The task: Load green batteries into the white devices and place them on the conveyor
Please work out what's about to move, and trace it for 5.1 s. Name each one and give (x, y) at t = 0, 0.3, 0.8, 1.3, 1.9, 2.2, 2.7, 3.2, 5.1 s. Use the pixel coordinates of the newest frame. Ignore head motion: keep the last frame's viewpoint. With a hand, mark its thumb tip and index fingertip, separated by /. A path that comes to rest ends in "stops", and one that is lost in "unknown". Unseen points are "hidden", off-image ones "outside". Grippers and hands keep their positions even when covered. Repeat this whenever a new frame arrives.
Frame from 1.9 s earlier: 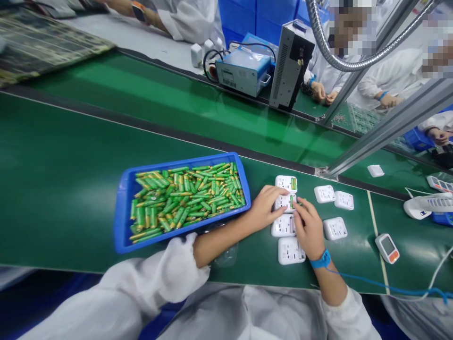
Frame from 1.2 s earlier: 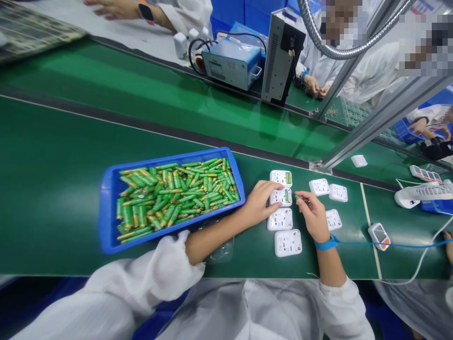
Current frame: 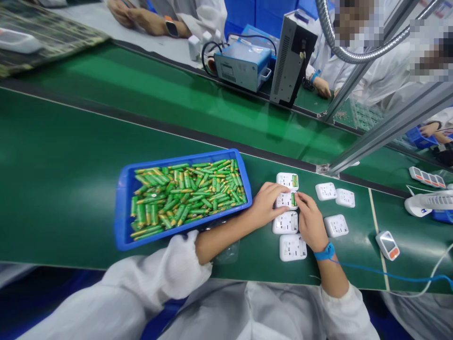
white device with orange-trimmed screen: (287, 200) (287, 200) (291, 201) (359, 205) (384, 219) stops
white device with orange-trimmed screen: (287, 181) (287, 181) (287, 181) (291, 182) (338, 199) (370, 224) (375, 223) stops
white device with orange-trimmed screen: (355, 163) (355, 163) (355, 163) (355, 163) (355, 163) (355, 163) (355, 163) (309, 148) hidden
left hand: (288, 206)/(289, 194) (287, 207)/(289, 193) (289, 208)/(294, 199) (289, 187)/(292, 175) (331, 201)/(338, 200) (364, 221)/(371, 226) (344, 224)/(344, 225) (298, 152)/(300, 140) unknown
right hand: (302, 210)/(291, 194) (299, 207)/(294, 193) (291, 207)/(296, 199) (362, 219)/(364, 210) (394, 236)/(387, 225) (371, 257)/(362, 246) (364, 254)/(355, 246) (366, 256)/(356, 248) (205, 175)/(199, 171)

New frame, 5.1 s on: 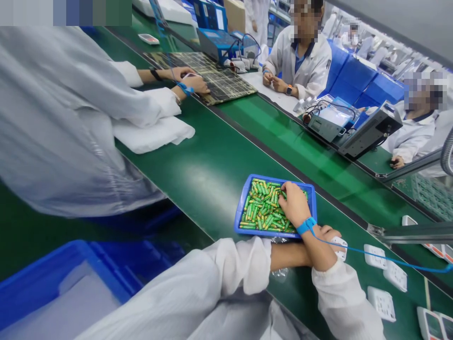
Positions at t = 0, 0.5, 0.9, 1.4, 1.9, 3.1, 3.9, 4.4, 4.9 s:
pair of green batteries: hidden (283, 194) (325, 221) (346, 253) stops
right hand: (282, 196)/(280, 192) (283, 197)/(278, 192) (324, 223)/(322, 217) (348, 257)/(345, 254) (344, 259)/(337, 251) (344, 258)/(344, 250) (346, 255)/(342, 245) (353, 253)/(351, 249) (348, 251)/(342, 247)

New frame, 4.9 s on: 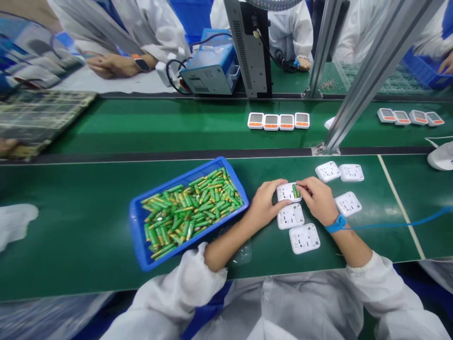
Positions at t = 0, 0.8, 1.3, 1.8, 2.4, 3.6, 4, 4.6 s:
white device with orange-trimmed screen: (289, 193) (303, 195) (414, 199) (416, 199) (416, 199) hidden hidden hidden
white device with orange-trimmed screen: (330, 124) (330, 124) (330, 124) (310, 125) (298, 199) hidden hidden hidden
pair of green batteries: (297, 191) (309, 197) hidden hidden hidden hidden hidden hidden
left hand: (290, 200)/(287, 185) (289, 202)/(297, 190) (305, 165)/(308, 152) (308, 136)/(305, 119) (286, 208)/(297, 195) unknown
right hand: (299, 187)/(294, 187) (306, 198)/(305, 184) (406, 215)/(402, 198) (368, 227)/(361, 214) (373, 229)/(362, 220) (216, 184)/(212, 185) (218, 188)/(217, 186) (221, 191)/(221, 186)

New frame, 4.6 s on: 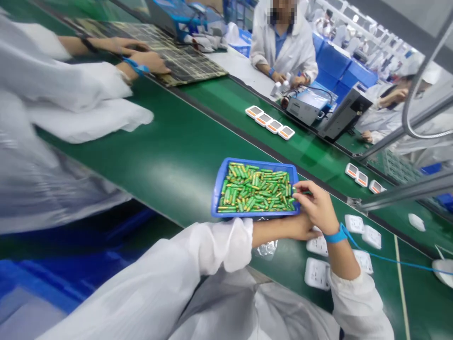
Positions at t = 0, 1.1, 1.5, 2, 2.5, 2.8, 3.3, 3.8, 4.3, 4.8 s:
white device with orange-trimmed screen: hidden (322, 223) (322, 221) (323, 222) (324, 223) (324, 222) (323, 222) (320, 221) (331, 228) (402, 275)
pair of green batteries: (295, 192) (327, 226) (327, 226) (325, 224) (326, 225) (325, 223) (326, 224) (323, 223) hidden hidden
left hand: (319, 234)/(325, 221) (319, 234)/(327, 214) (319, 234)/(326, 217) (318, 233)/(324, 217) (317, 228)/(322, 216) (319, 228)/(321, 216) (320, 229)/(321, 216) (320, 230)/(321, 216) (322, 231)/(334, 228) (306, 298)/(321, 298)
right hand: (296, 194)/(294, 190) (329, 224)/(329, 220) (333, 236)/(321, 227) (333, 230)/(326, 219) (330, 220)/(329, 214) (326, 225)/(324, 217) (330, 223)/(328, 220) (329, 235)/(320, 217) (322, 230)/(322, 220) (400, 284)/(403, 273)

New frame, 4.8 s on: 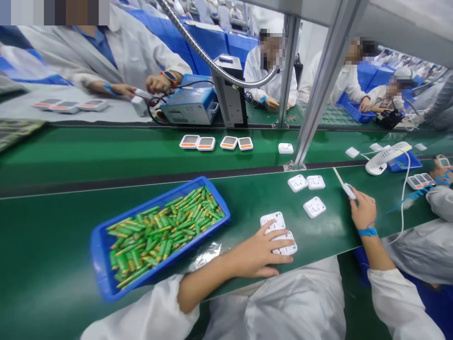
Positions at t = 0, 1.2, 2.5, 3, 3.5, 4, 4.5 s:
white device with orange-trimmed screen: (285, 148) (273, 149) (265, 201) (262, 200) (267, 196) (263, 198) (258, 199)
white device with orange-trimmed screen: (352, 152) (338, 152) (275, 188) (271, 189) (277, 187) stops
pair of green batteries: hidden hidden hidden hidden hidden (202, 210) (272, 197)
left hand: (280, 272)/(292, 261) (270, 154)/(276, 146) (263, 221)/(261, 198) (274, 215)/(267, 193) (277, 211)/(275, 195) unknown
right hand: (350, 198)/(349, 189) (326, 157)/(334, 150) (267, 195)/(269, 183) (260, 187)/(259, 180) (188, 220)/(182, 223) (205, 214)/(195, 213) (273, 201)/(268, 197)

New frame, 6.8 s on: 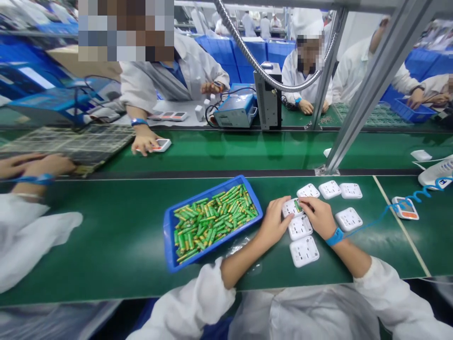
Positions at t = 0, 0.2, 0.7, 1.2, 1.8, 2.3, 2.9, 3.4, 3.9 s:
white device with orange-trimmed screen: (292, 208) (292, 208) (293, 208) (299, 210) (385, 222) (385, 209) (401, 198) (404, 201) (404, 201)
white device: (328, 152) (328, 152) (328, 152) (328, 152) (328, 152) (307, 156) (315, 221) (306, 201) (303, 201)
white device: (421, 155) (421, 155) (421, 155) (421, 155) (421, 155) (421, 155) (421, 155) (374, 152) (380, 151)
left hand: (291, 214)/(291, 199) (291, 214)/(291, 199) (292, 214)/(291, 199) (290, 214)/(299, 206) (299, 177)/(304, 166) (304, 164)/(302, 152) (290, 234)/(293, 216) (288, 216)/(293, 205) (295, 216)/(295, 199)
right hand: (301, 204)/(296, 202) (304, 205)/(295, 199) (308, 214)/(294, 204) (295, 213)/(296, 205) (387, 232)/(381, 219) (378, 221)/(378, 211) (384, 202)/(382, 193) (361, 159)/(372, 153) (364, 155)/(379, 150)

